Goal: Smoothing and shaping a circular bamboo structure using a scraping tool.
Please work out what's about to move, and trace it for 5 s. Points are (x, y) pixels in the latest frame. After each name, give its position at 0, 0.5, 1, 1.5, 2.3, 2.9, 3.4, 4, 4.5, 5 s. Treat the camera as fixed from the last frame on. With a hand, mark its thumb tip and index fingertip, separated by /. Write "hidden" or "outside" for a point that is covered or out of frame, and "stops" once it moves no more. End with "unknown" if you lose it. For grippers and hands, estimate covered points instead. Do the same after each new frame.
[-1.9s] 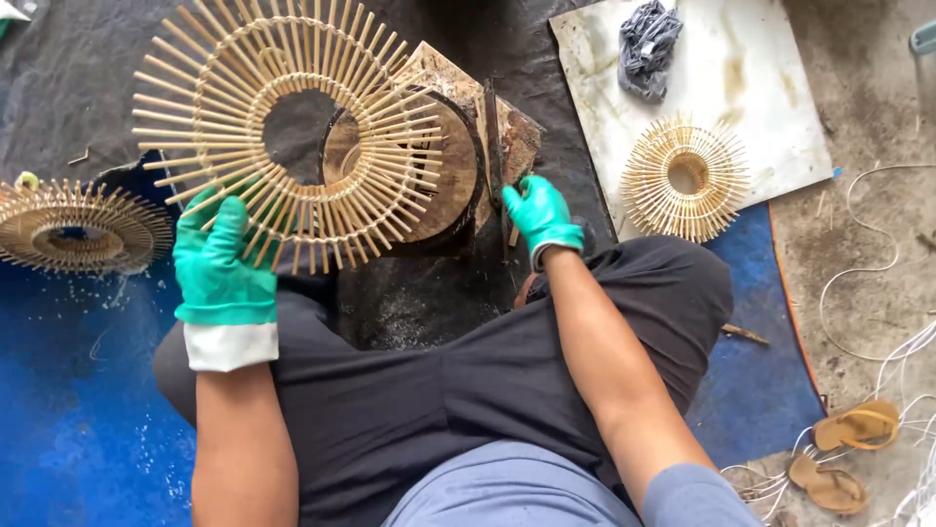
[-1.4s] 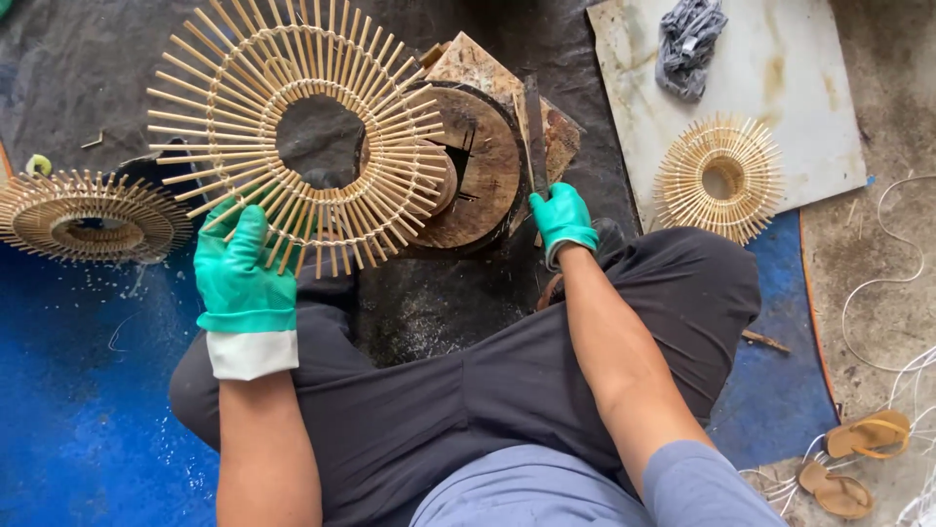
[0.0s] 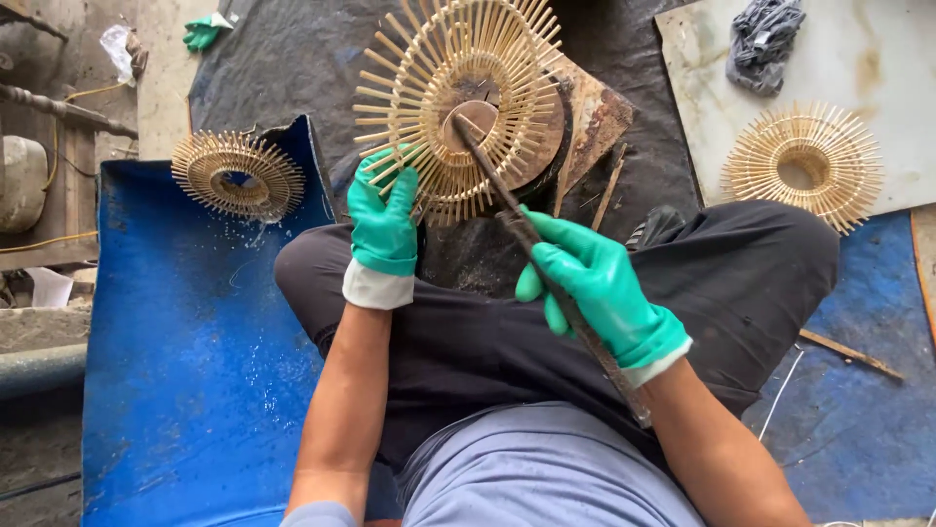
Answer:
large spoked bamboo ring frame: (468, 102) (480, 108) (489, 105) (466, 104) (479, 113) (468, 107) (471, 112) (466, 111) (460, 104) (471, 116)
long dark metal knife: (541, 256) (558, 260) (559, 253) (559, 245) (556, 257) (555, 266) (555, 262) (555, 261) (555, 274) (556, 272)
left hand: (409, 170)/(398, 147) (407, 165)/(399, 142) (432, 176)/(406, 132) (403, 160)/(389, 136) (412, 175)/(388, 144) (402, 166)/(385, 141) (405, 173)/(385, 145) (398, 166)/(384, 141) stops
right hand: (540, 251)/(522, 217) (551, 243)/(526, 215) (558, 238)/(530, 208) (559, 237)/(538, 207) (556, 245)/(531, 214) (547, 256)/(522, 225) (552, 253)/(526, 222) (550, 251)/(524, 220) (541, 258)/(513, 225) (549, 261)/(523, 229)

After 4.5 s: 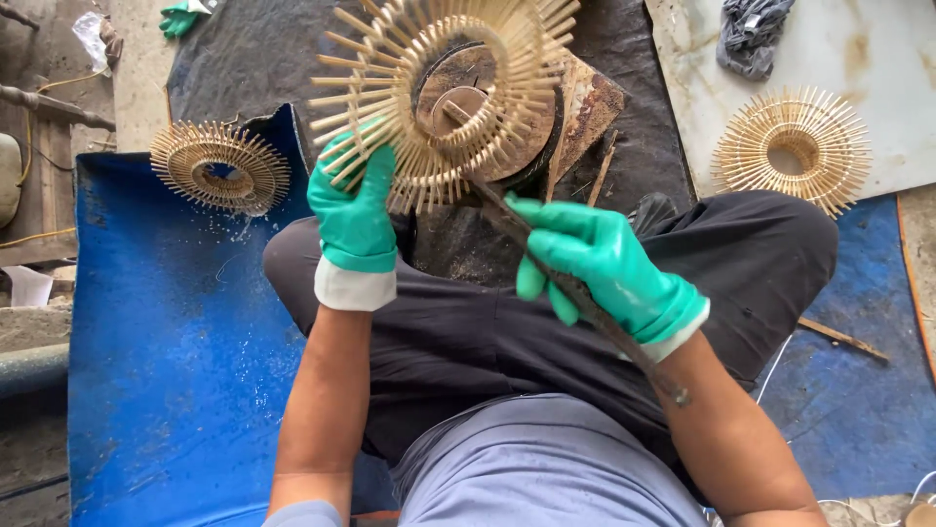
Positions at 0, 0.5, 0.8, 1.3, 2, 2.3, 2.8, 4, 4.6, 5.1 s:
long dark metal knife: (551, 259) (552, 257) (552, 243) (556, 251) (556, 243) (544, 248) (554, 252) (555, 254) (555, 238) (562, 245)
left hand: (385, 154)/(368, 131) (388, 150)/(375, 121) (392, 155)/(374, 125) (387, 154)/(370, 127) (400, 164)/(376, 129) (389, 156)/(367, 133) (388, 159)/(367, 129) (390, 155)/(359, 114) (382, 147)/(363, 121) (404, 162)/(363, 108)
right hand: (537, 242)/(508, 208) (545, 246)/(518, 213) (549, 234)/(521, 200) (549, 241)/(523, 210) (561, 232)/(525, 203) (542, 239)/(510, 210) (547, 243)/(519, 211) (555, 242)/(522, 212) (559, 225)/(531, 193) (567, 232)/(534, 204)

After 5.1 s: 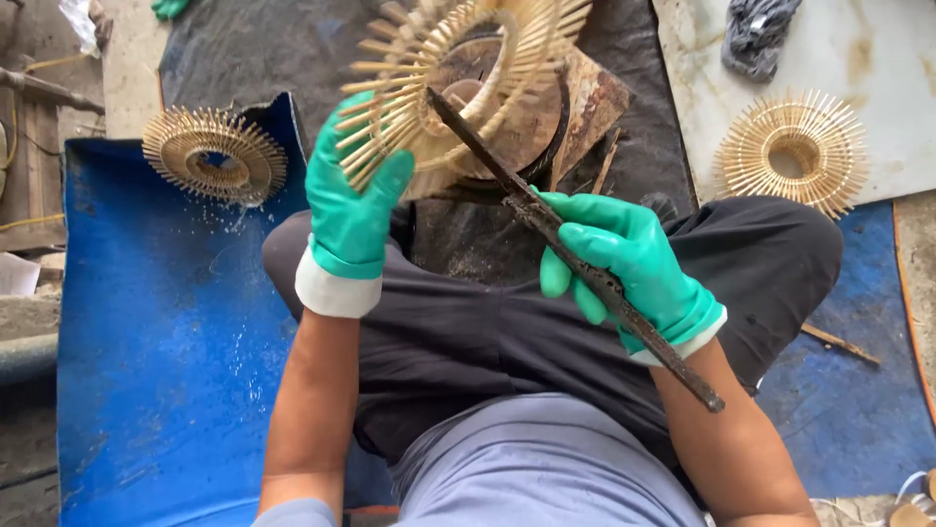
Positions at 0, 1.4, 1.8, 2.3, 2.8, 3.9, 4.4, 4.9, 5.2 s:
large spoked bamboo ring frame: (465, 70) (460, 87) (458, 93) (444, 96) (468, 137) (469, 129) (466, 150) stops
long dark metal knife: (566, 243) (568, 257) (581, 262) (615, 107) (567, 106) (544, 96) (630, 65) (586, 144) (570, 181)
round wooden turntable jig: (486, 111) (486, 111) (486, 111) (486, 111) (486, 111) (457, 108) (465, 136) (473, 130) (473, 139)
left hand: (407, 155)/(367, 99) (394, 150)/(376, 122) (392, 148)/(377, 121) (416, 145)/(419, 122) (429, 177)/(385, 148) (453, 146)/(434, 113) (474, 171)/(486, 141) (495, 172)/(462, 132) (496, 184)/(471, 143)
right hand: (571, 231)/(538, 201) (558, 245)/(531, 212) (563, 241)/(537, 204) (613, 87)/(581, 112) (537, 118)/(548, 126) (522, 114)/(550, 120) (633, 53)/(628, 68) (577, 117)/(579, 105) (559, 156)/(557, 151)

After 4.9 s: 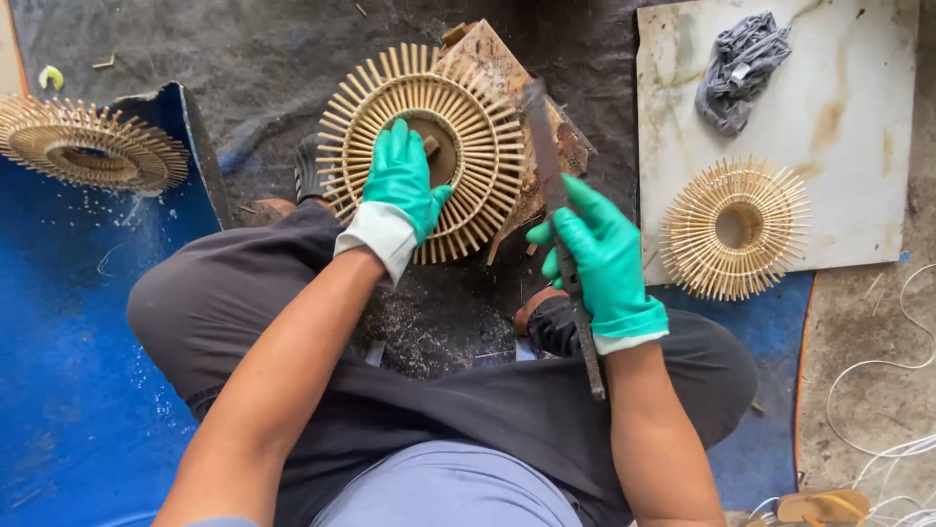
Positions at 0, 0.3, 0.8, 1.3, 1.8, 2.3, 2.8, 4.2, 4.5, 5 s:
large spoked bamboo ring frame: (421, 152) (419, 153) (425, 159) (425, 153) (431, 158) (429, 157) (428, 160) (441, 153) stops
long dark metal knife: (565, 242) (535, 273) (543, 296) (556, 300) (540, 295) (539, 318) (535, 312) (582, 311) (598, 276) (533, 299)
round wooden turntable jig: (426, 151) (424, 154) (434, 160) (432, 156) (437, 161) (435, 160) (435, 162) (446, 158) stops
left hand: (448, 191)/(410, 129) (446, 201)/(421, 137) (446, 209)/(436, 140) (436, 203)/(444, 145) (447, 209)/(446, 163) (448, 204)/(446, 166) (450, 211)/(452, 174) (430, 205)/(450, 135) (454, 206)/(449, 152) (452, 199)/(452, 154)
right hand: (563, 210)/(568, 173) (528, 244)/(527, 217) (545, 261)/(539, 238) (556, 276)/(549, 251) (538, 268)/(529, 244) (538, 287)/(529, 265) (534, 277)/(527, 253) (519, 263)/(518, 243) (583, 256)/(604, 220) (535, 269)/(534, 242)

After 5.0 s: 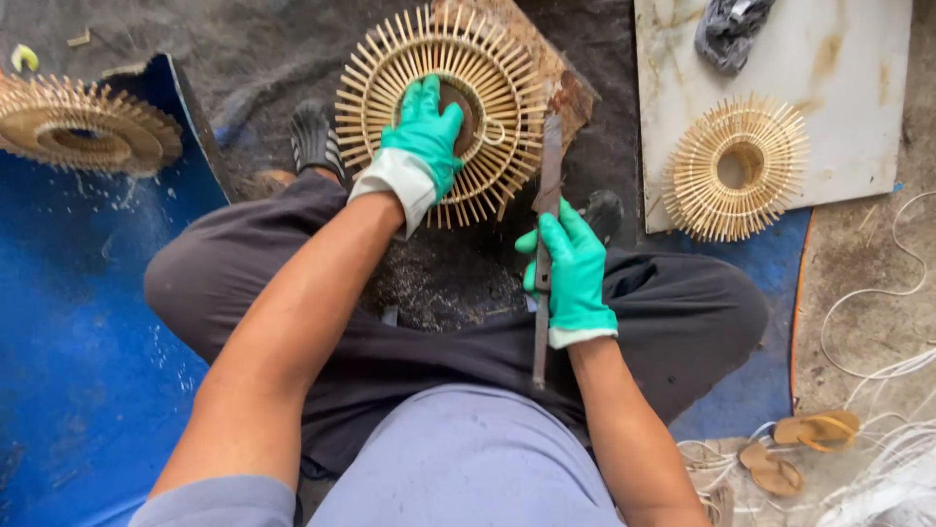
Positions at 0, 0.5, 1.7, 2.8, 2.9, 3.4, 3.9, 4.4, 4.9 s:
large spoked bamboo ring frame: (442, 116) (439, 116) (444, 130) (440, 130) (439, 129) (439, 124) (430, 129) (427, 132) (437, 133)
long dark metal knife: (546, 252) (537, 259) (552, 269) (607, 230) (606, 235) (616, 233) (620, 114) (541, 59) (541, 59)
round wooden turntable jig: (448, 119) (445, 119) (448, 133) (447, 134) (445, 132) (446, 128) (435, 134) (430, 137) (441, 139)
left hand: (457, 160)/(454, 114) (454, 161)/(454, 114) (454, 172)/(463, 127) (443, 183)/(452, 102) (445, 186)/(454, 108) (446, 177)/(440, 104) (459, 187)/(430, 122) (451, 177)/(410, 145) (458, 136)/(408, 55)
right hand: (546, 221)/(542, 195) (534, 224)/(529, 199) (554, 233)/(547, 209) (543, 202)/(537, 184) (542, 202)/(535, 181) (545, 202)/(539, 181) (576, 128)/(591, 166) (556, 80)/(579, 104) (459, 68)/(498, 84)

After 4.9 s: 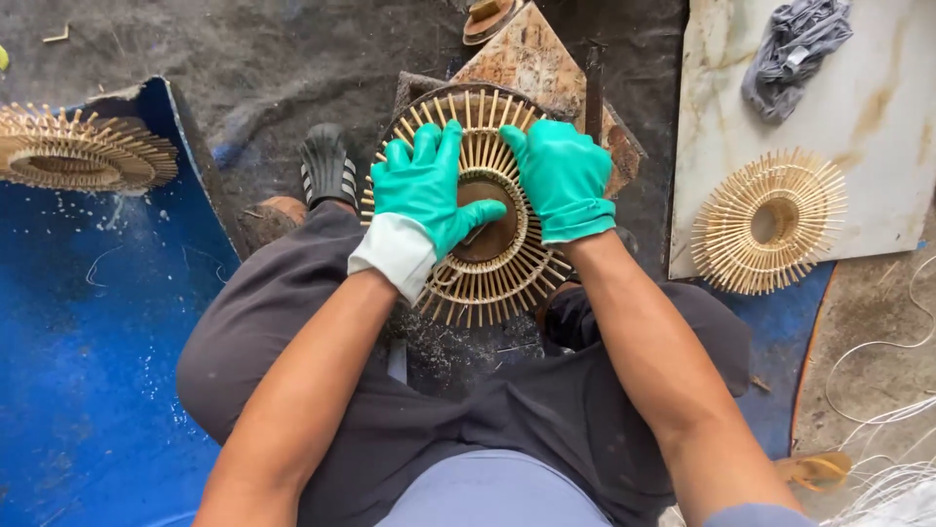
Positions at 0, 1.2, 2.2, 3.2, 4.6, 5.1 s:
large spoked bamboo ring frame: (474, 208) (488, 190) (490, 182) (517, 246) (490, 152) (493, 154)
long dark metal knife: (594, 124) (594, 124) (594, 124) (737, 270) (650, 174) (656, 185)
round wooden turntable jig: (477, 214) (489, 197) (497, 190) (512, 180) stops
thin flat bamboo strip: hidden hidden hidden (587, 224) (630, 205) (634, 208)
left hand: (498, 219)/(450, 124) (471, 220)/(433, 114) (502, 251)/(498, 162) (523, 171)/(524, 166) (510, 204)/(496, 130) (508, 205)/(492, 132)
right hand: (503, 134)/(542, 154) (554, 139)/(584, 175) (590, 198)/(560, 200) (700, 320)/(703, 282) (621, 203)/(631, 212) (626, 208)/(635, 216)

